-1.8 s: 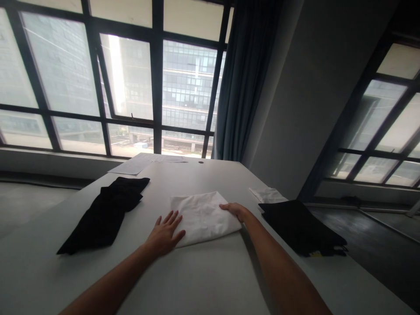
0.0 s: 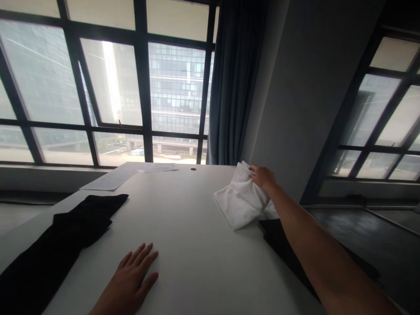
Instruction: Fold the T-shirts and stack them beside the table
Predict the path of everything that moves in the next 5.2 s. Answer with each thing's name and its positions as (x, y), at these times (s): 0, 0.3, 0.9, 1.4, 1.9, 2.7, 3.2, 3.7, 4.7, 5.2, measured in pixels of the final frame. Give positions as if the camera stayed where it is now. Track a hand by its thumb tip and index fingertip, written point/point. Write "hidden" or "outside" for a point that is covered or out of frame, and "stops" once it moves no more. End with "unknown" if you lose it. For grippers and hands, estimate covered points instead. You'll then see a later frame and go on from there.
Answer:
folded white T-shirt: (241, 199) (257, 199) (265, 208) stops
black T-shirt with pink lettering: (60, 242) (60, 242) (60, 242) (63, 246) (154, 257) (159, 245) (152, 248) (160, 239) (155, 293) (156, 282)
left hand: (157, 273)/(160, 252) (158, 272)/(160, 252) (156, 275)/(159, 254) (86, 235)/(75, 233) (124, 288)/(133, 257) (67, 246)/(76, 236) (36, 246)/(51, 243) unknown
right hand: (249, 175)/(249, 169) (266, 176)/(265, 173) (242, 219)/(247, 212) (216, 248)/(214, 237) (202, 252)/(200, 240) (223, 219)/(225, 223) (240, 215)/(241, 218) (234, 225)/(233, 228) (246, 243)/(239, 225) (243, 203)/(245, 207)

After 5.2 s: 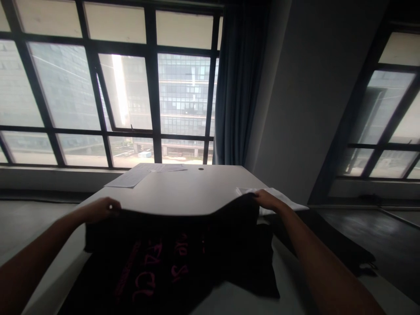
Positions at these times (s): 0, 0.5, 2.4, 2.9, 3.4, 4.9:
black T-shirt with pink lettering: (177, 258) (175, 249) (176, 228) (176, 234) (176, 242) (178, 239)
left hand: (123, 205)/(120, 211) (146, 223)/(140, 214) (87, 242)/(85, 243) (86, 265)/(89, 260) (84, 266)/(81, 264) (99, 244)/(102, 235)
right hand: (249, 195)/(251, 199) (221, 225)/(224, 213) (269, 243)/(264, 236) (265, 243)/(266, 238) (274, 251)/(271, 240) (229, 220)/(226, 214)

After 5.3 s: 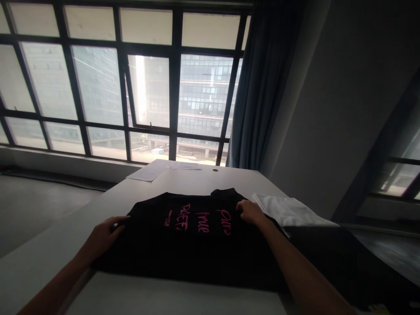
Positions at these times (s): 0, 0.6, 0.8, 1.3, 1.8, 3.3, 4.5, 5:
black T-shirt with pink lettering: (192, 238) (192, 235) (193, 233) (196, 234) (196, 237) (196, 247) stops
left hand: (125, 226)/(129, 218) (146, 244)/(151, 228) (144, 244)/(149, 228) (143, 248)/(150, 232) (155, 209)/(155, 204) unknown
right hand: (243, 214)/(236, 211) (247, 229)/(248, 221) (257, 232)/(258, 225) (265, 251)/(265, 239) (247, 213)/(250, 211) (291, 215)/(292, 216) (279, 264)/(276, 251) (305, 269)/(292, 251)

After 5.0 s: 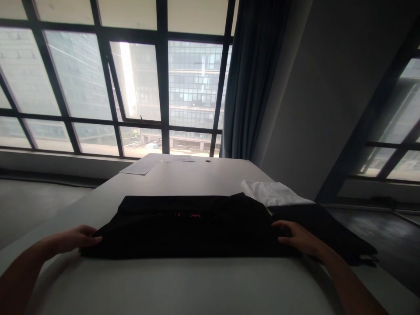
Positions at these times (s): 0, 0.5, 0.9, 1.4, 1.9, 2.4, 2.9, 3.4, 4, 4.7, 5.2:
black T-shirt with pink lettering: (188, 227) (187, 231) (187, 231) (187, 230) (186, 233) (191, 234) (189, 231) (185, 231) (185, 230) (181, 224) (166, 211)
left hand: (100, 236)/(94, 239) (112, 230)/(100, 236) (111, 217)/(106, 221) (149, 230)/(152, 218) (231, 242)/(234, 232) (232, 221)/(234, 222) (183, 205)/(182, 202) (139, 212)/(141, 206) (132, 205)/(133, 207) (129, 199)/(127, 201) (111, 210)/(109, 207)
right hand: (280, 239)/(271, 226) (279, 243)/(272, 229) (269, 225)/(264, 220) (261, 236)/(249, 226) (263, 223)/(260, 226) (268, 228)/(264, 227) (252, 218)/(252, 219) (236, 207)/(237, 201) (243, 209)/(247, 209) (235, 187)/(235, 186) (196, 206)/(194, 196)

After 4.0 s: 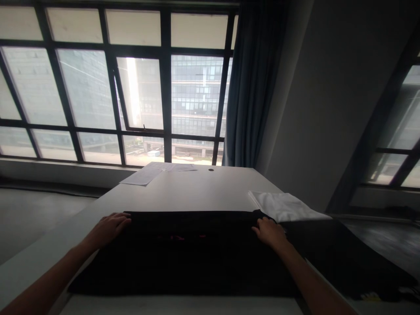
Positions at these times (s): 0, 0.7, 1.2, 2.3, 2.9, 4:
black T-shirt with pink lettering: (189, 252) (184, 243) (168, 228) (211, 260) (222, 283) (213, 246)
left hand: (131, 222)/(132, 223) (128, 215)/(126, 216) (108, 228)/(106, 223) outside/(178, 299) (170, 314)/(177, 295) (197, 203)/(196, 208)
right hand: (253, 226)/(257, 226) (242, 200)/(242, 198) (200, 223)/(198, 211) (241, 248)/(243, 242) (271, 309)/(267, 297) (229, 204)/(232, 205)

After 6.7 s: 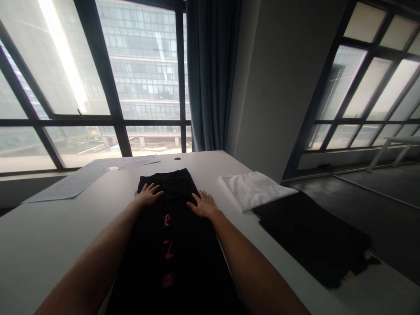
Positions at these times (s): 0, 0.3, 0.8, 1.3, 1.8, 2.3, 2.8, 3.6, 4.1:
black T-shirt with pink lettering: (171, 242) (172, 246) (170, 285) outside outside outside outside outside (158, 291)
left hand: (163, 191)/(160, 184) (160, 212)/(159, 198) outside/(157, 295) outside outside outside outside unknown
right hand: (187, 203)/(194, 193) (186, 203)/(193, 194) (200, 264)/(198, 238) outside outside outside outside outside (220, 306)/(211, 275)

